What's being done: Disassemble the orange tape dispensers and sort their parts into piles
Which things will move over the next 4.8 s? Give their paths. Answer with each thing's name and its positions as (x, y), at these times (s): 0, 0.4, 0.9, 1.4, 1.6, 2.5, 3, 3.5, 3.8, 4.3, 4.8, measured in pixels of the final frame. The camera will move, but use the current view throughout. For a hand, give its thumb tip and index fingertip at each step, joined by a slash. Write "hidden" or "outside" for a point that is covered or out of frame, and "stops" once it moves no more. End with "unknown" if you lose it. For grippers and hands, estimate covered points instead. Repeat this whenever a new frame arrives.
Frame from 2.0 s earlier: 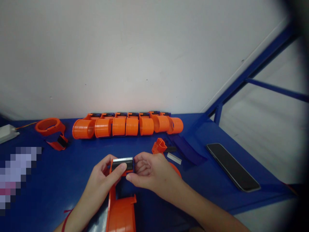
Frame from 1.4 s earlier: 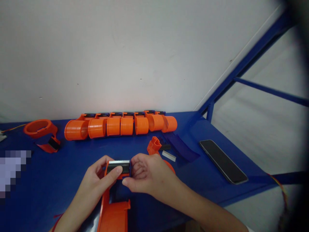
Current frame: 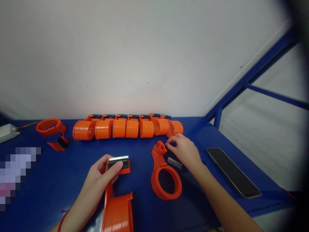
orange tape dispenser body: (116, 203) (116, 209) (124, 205) (125, 201) (124, 200) (123, 198) (123, 199) (123, 202) (122, 209) stops
black plastic plate: (118, 164) (121, 165) (125, 167) (132, 160) (173, 150) (181, 159) (175, 156) (172, 157) hidden hidden hidden
serrated metal blade: (119, 158) (121, 159) (123, 161) (122, 156) (119, 153) (119, 152) (119, 153) (121, 154) (127, 160) (129, 166) (133, 165)
left hand: (122, 161)/(117, 168) (125, 162)/(118, 169) (125, 166)/(119, 172) (129, 173)/(124, 162) (126, 169)/(121, 159) (125, 167)/(121, 158) (125, 168)/(121, 159) (127, 170)/(124, 160) (130, 180)/(127, 169) (135, 186)/(123, 179) (134, 186)/(123, 179)
right hand: (169, 142)/(168, 144) (157, 152)/(153, 153) (130, 172)/(132, 168) (138, 163)/(139, 159) (176, 151)/(173, 147) (186, 160)/(181, 157) (176, 158)/(177, 157) (177, 154)/(177, 151) (143, 164)/(144, 161) (137, 166)/(142, 170) (141, 166)/(145, 171)

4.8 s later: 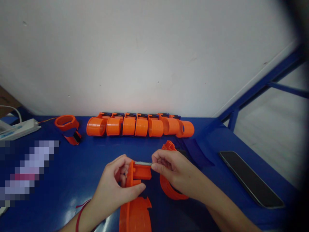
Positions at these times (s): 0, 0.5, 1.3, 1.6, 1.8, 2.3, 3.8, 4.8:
orange tape dispenser body: (133, 205) (134, 206) (132, 198) (137, 197) (137, 195) (138, 194) (160, 175) (160, 175)
serrated metal blade: (143, 163) (143, 158) (193, 156) (190, 170) (188, 169) (189, 169) hidden hidden
orange tape dispenser body: (185, 128) (185, 128) (185, 128) (185, 128) (185, 128) (185, 128) (185, 128) (209, 116)
left hand: (146, 183)/(134, 175) (141, 178)/(137, 168) (135, 162)/(129, 168) (137, 161)/(129, 170) (136, 161)/(129, 168) (135, 160)/(130, 167) (140, 171)/(141, 168) (137, 166)/(140, 170)
right hand: (152, 165)/(156, 169) (147, 170)/(152, 168) (198, 160)/(204, 172) (198, 177)/(205, 193) (192, 173)/(197, 186) (197, 172)/(205, 190) (183, 167)/(178, 162) (214, 130)/(212, 123)

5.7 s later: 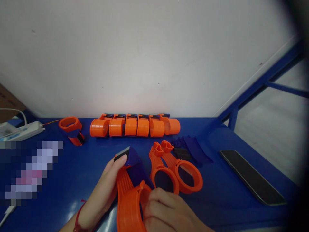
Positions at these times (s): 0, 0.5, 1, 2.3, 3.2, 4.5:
orange tape dispenser body: (131, 197) (138, 197) (140, 194) (134, 191) (135, 195) (128, 187)
blue plastic flap: (139, 175) (143, 179) (144, 175) hidden (141, 169) (143, 166)
small blue end cap: (133, 157) (138, 164) (133, 166) (133, 158) (133, 159) (117, 153)
black plastic plate: (122, 156) (126, 161) hidden (124, 158) (124, 157) hidden
serrated metal blade: (122, 150) (127, 155) hidden hidden hidden hidden
left hand: (128, 154)/(134, 151) (130, 158)/(136, 154) (140, 165)/(136, 161) (139, 163)/(135, 157) (136, 160)/(135, 157) (127, 154)/(136, 155)

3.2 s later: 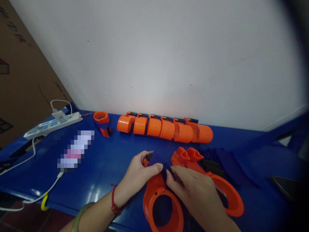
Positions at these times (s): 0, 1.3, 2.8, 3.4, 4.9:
orange tape dispenser body: (160, 197) (155, 186) (151, 189) (153, 187) (148, 193)
blue plastic flap: (168, 173) (164, 169) (230, 163) (229, 162) hidden
small blue end cap: (159, 160) (145, 151) (149, 154) (150, 154) (156, 155)
left hand: (162, 162)/(160, 159) (155, 154)/(163, 157) (157, 156)/(155, 154) (159, 155)/(160, 158) (150, 149)/(156, 160)
right hand: (171, 169)/(174, 183) (180, 169)/(176, 169) (225, 157)/(242, 148) (219, 161)/(245, 147) unknown

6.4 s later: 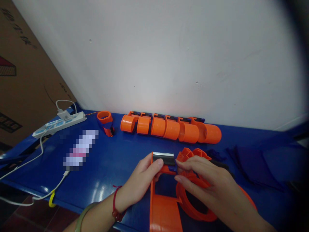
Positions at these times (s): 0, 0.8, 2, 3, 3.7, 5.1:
orange tape dispenser body: (163, 202) (166, 203) (164, 201) (155, 191) (156, 191) (162, 200)
small blue end cap: (174, 166) (180, 172) (179, 181) (231, 150) (219, 157) hidden
black plastic plate: (164, 160) (166, 168) (164, 174) (150, 158) (150, 159) (154, 156)
serrated metal blade: (164, 155) (166, 160) (165, 165) (151, 151) (152, 152) (154, 150)
left hand: (164, 158)/(167, 164) (172, 173)/(168, 168) (171, 173)/(164, 178) (154, 154)/(150, 161) (156, 156)/(153, 162) (155, 153)/(160, 163)
right hand: (177, 175)/(177, 172) (180, 180)/(179, 163) (178, 196)/(180, 172) (232, 157)/(226, 141) (230, 150)/(226, 143) (212, 169)/(201, 167)

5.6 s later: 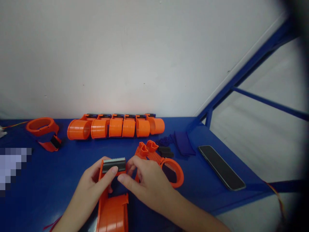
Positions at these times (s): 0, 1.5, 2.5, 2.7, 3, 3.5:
orange tape dispenser body: (141, 153) (141, 153) (139, 173) (137, 172) stops
orange tape dispenser body: (112, 203) (112, 197) (110, 197) (107, 200) (110, 207) (111, 210)
black plastic plate: (114, 166) (171, 156) (168, 154) stops
serrated metal blade: (114, 160) (110, 157) (107, 154) (107, 155) (114, 161) (121, 169)
orange tape dispenser body: (167, 166) (167, 166) (156, 167) (156, 166) (150, 160) (150, 160)
left hand: (118, 165)/(117, 170) (112, 162)/(110, 170) (110, 159)/(108, 168) (110, 158)/(109, 169) (117, 167)/(115, 173) (126, 176)/(120, 183)
right hand: (119, 177)/(126, 174) (175, 157)/(176, 154) (167, 189)/(163, 183) (169, 177)/(164, 171) (140, 171)/(138, 166) (130, 171)/(132, 174)

